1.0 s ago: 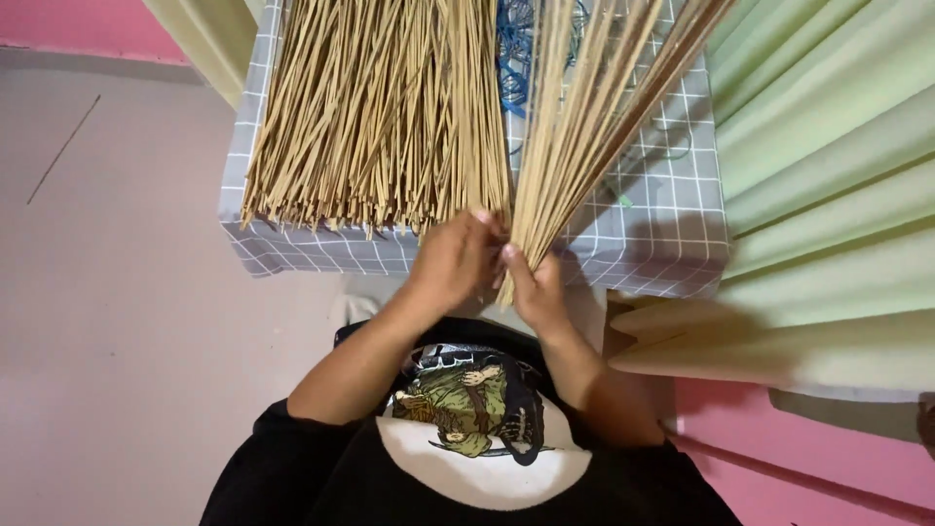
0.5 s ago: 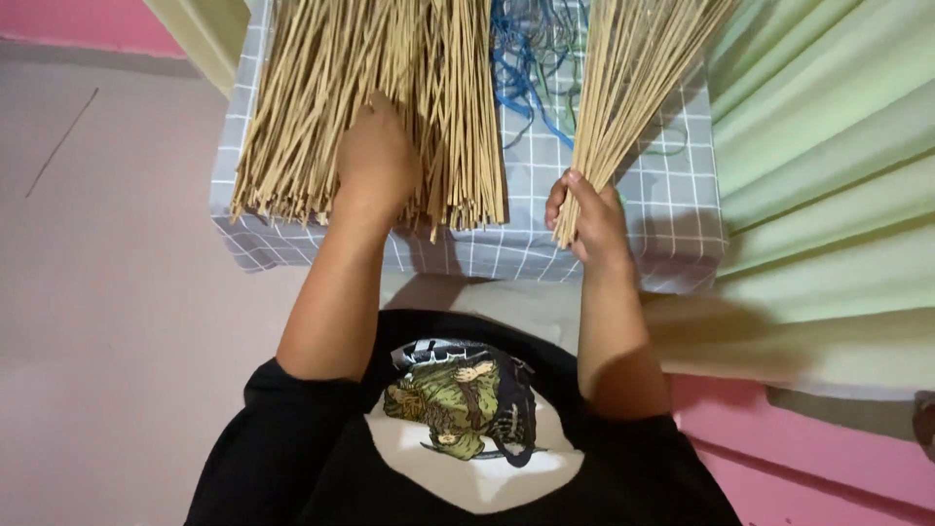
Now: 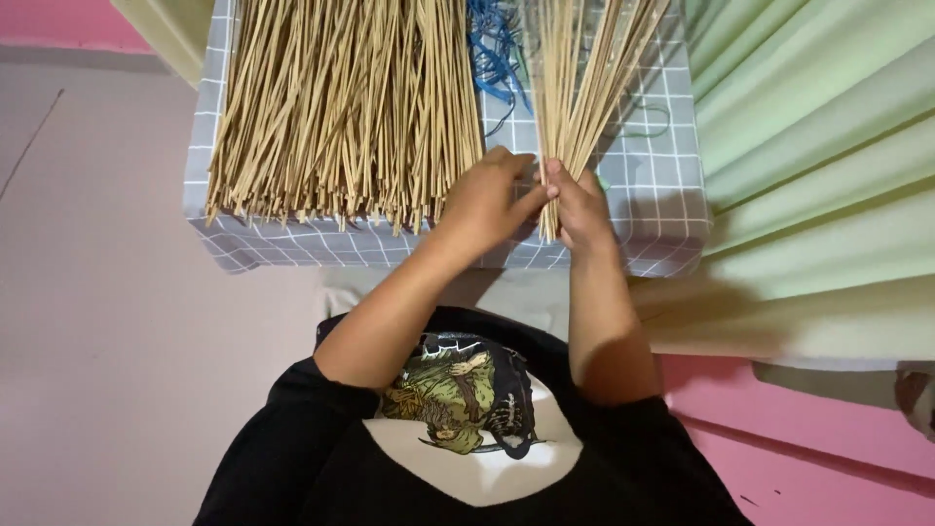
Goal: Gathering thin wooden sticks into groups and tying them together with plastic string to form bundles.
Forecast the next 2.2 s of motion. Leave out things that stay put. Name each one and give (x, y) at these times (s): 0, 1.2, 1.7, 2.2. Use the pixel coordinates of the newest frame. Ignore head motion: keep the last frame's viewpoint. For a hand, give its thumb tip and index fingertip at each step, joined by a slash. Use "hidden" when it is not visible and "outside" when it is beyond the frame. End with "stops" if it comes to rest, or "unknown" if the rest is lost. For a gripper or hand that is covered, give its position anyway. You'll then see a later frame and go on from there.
bundle of thin wooden sticks: (584, 91) (604, 90) (587, 74) (574, 69)
left hand: (543, 196)/(529, 168) (364, 148)/(352, 89) (492, 176)/(482, 177) (521, 205)/(521, 173)
right hand: (556, 157)/(550, 182) (548, 161)/(545, 168) (536, 163)/(533, 178) (521, 170)/(525, 178)

